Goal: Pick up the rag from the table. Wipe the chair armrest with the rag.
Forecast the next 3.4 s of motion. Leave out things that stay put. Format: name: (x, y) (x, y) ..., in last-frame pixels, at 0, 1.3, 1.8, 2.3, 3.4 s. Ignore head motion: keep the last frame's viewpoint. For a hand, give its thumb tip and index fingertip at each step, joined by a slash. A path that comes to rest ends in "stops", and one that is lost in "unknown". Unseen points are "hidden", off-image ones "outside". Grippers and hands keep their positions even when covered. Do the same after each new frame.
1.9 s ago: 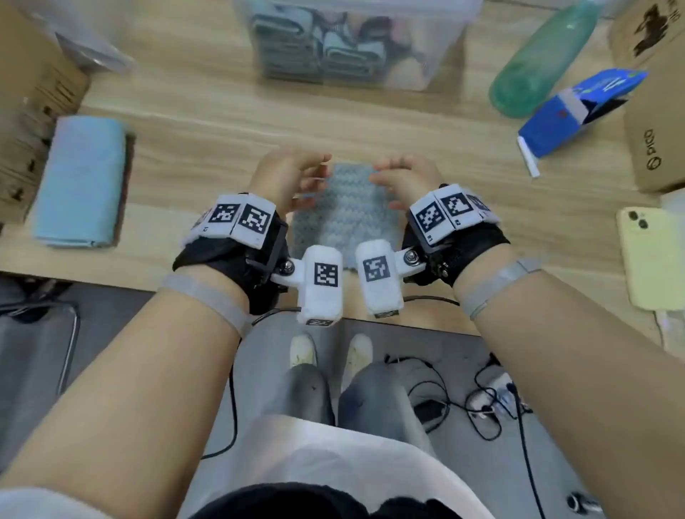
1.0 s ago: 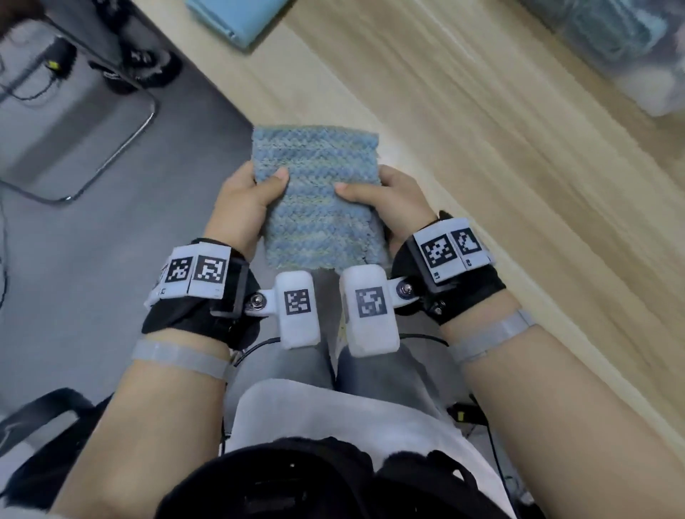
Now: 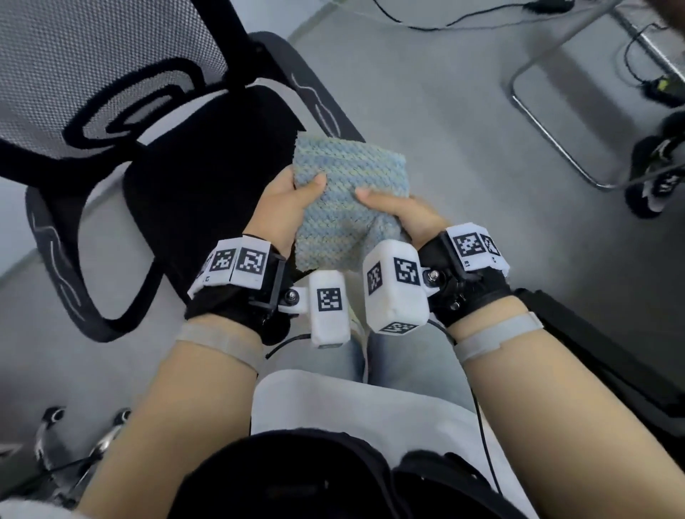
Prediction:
light blue knitted rag: (348, 200) (314, 101) (308, 96) (292, 82) (320, 109)
left hand: (324, 176)/(329, 167) (340, 150)/(341, 134) (344, 158)/(343, 144) (325, 132)/(323, 122) (342, 165)/(339, 154)
right hand: (351, 197)/(347, 199) (323, 118)/(314, 99) (314, 107)/(308, 96) (306, 87)/(303, 83) (331, 118)/(322, 108)

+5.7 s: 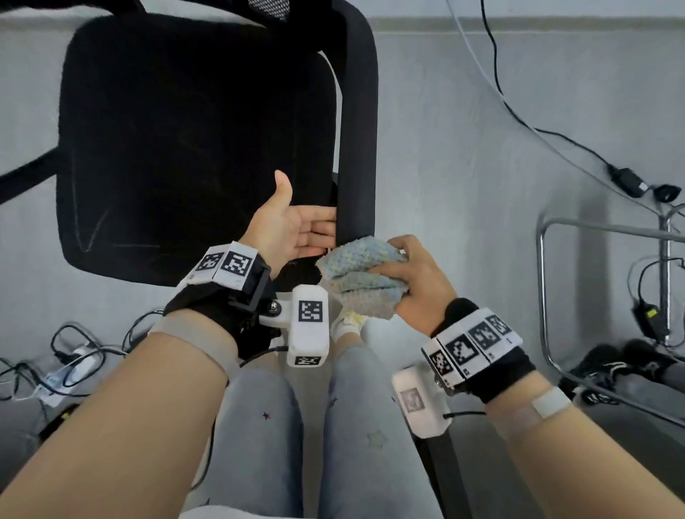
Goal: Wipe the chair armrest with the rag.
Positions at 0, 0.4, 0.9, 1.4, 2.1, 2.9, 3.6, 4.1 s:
light blue knitted rag: (360, 275) (356, 132) (357, 80) (321, 156) outside outside outside outside
left hand: (279, 172)/(346, 217) (284, 135)/(344, 181) (288, 136)/(340, 171) (247, 138)/(301, 161) outside outside outside outside
right hand: (370, 281)/(359, 260) (372, 140)/(361, 125) (368, 103)/(375, 86) (315, 185)/(317, 159) outside outside outside outside

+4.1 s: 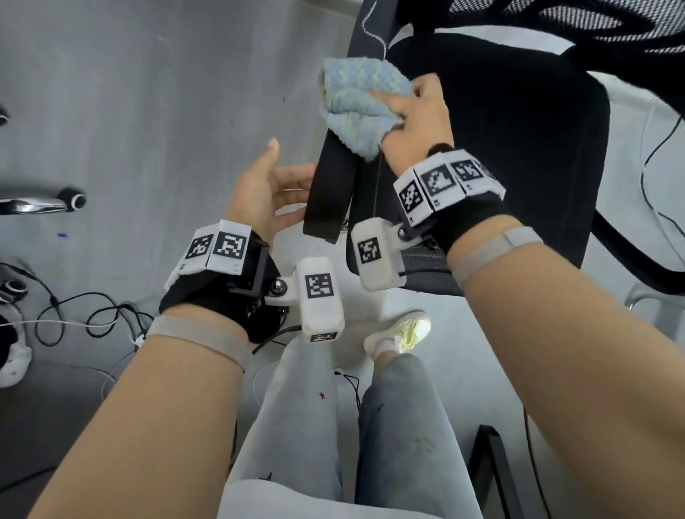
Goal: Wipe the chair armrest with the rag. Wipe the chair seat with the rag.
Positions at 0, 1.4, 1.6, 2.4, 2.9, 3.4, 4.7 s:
light blue knitted rag: (362, 103) (351, 45) (347, 129) (362, 78) (356, 112) (350, 212) (398, 157)
left hand: (277, 142)/(328, 171) (337, 164)/(335, 157) (332, 171)/(340, 157) (335, 161)/(333, 160) (330, 133)/(332, 135) (323, 132)/(327, 159) (346, 193)/(361, 206)
right hand: (372, 118)/(355, 114) (341, 66)/(343, 53) (349, 149)/(338, 124) (361, 105)/(361, 93) (359, 133)/(356, 104) (357, 236)/(350, 208) (407, 171)/(394, 144)

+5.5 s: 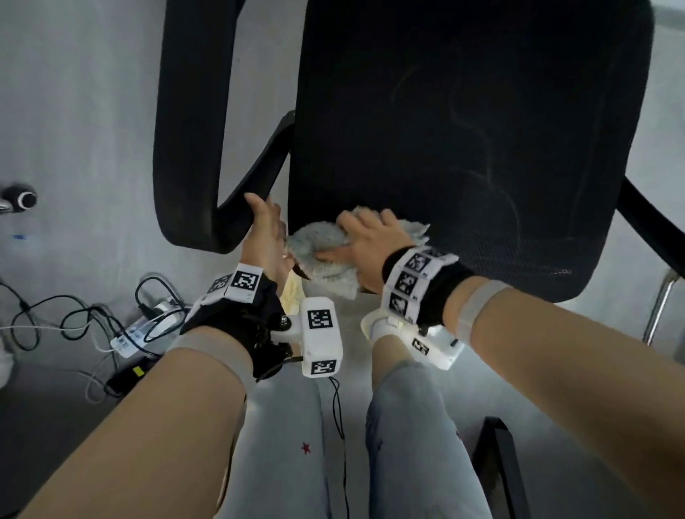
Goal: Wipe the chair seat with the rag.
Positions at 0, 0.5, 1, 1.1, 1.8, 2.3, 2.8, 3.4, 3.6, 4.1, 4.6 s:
light blue knitted rag: (330, 253) (345, 249) (384, 238) (431, 195) (390, 253) (420, 249) (472, 251) (491, 268) (553, 244) (511, 261) (509, 230)
left hand: (250, 190)/(280, 186) (266, 228)/(289, 225) unknown
right hand: (352, 264)/(310, 243) (367, 265)/(329, 236) (399, 258)/(367, 227) (437, 221)/(425, 177) (407, 281)/(381, 241) (433, 270)/(407, 234) (485, 279)/(458, 240) (506, 294)/(485, 254) (546, 285)/(553, 236) (507, 296)/(518, 246) (513, 260)/(518, 211)

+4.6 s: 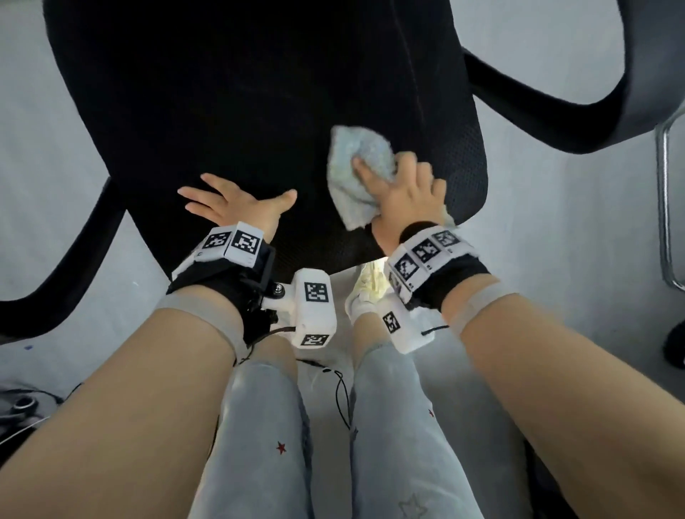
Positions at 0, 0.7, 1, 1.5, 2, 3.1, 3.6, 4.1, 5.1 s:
light blue knitted rag: (360, 174) (285, 88) (292, 48) (216, 29) (158, 41) outside (387, 36) outside outside
left hand: (296, 191)/(206, 177) (263, 220)/(156, 172) (244, 206)/(133, 155) (216, 190)/(123, 139) (214, 193)/(122, 139) (314, 159)/(223, 90) stops
right hand: (380, 204)/(358, 151) (301, 145)/(282, 78) (320, 96)/(289, 31) (244, 86)/(215, 18) (196, 93)/(164, 40) (414, 5)/outside (399, 93)/(383, 23) outside outside

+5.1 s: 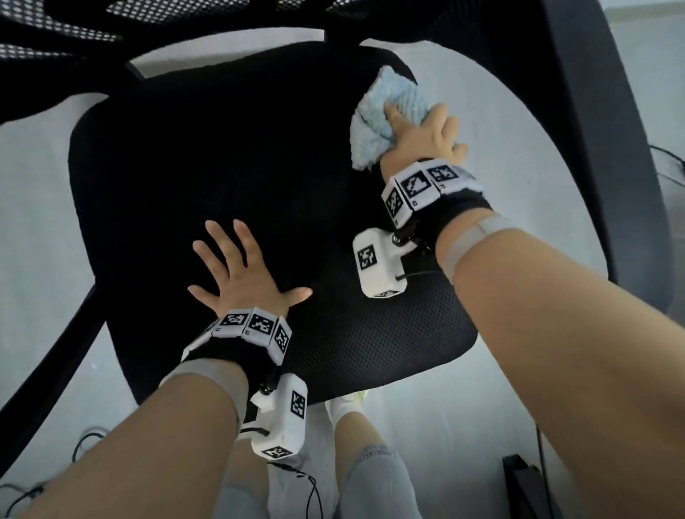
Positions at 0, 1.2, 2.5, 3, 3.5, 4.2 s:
light blue knitted rag: (385, 116) (417, 248) (422, 297) (305, 317) (205, 317) (191, 321)
left hand: (313, 289)/(237, 221) (318, 343)/(268, 259) (245, 378)/(204, 287) (211, 388)/(145, 307) (210, 386)/(135, 311) (208, 387)/(137, 311)
right hand: (404, 155)/(391, 101) (425, 291)/(424, 234) (422, 348)/(434, 287) (329, 341)/(300, 291) (212, 346)/(189, 297) (215, 353)/(180, 306)

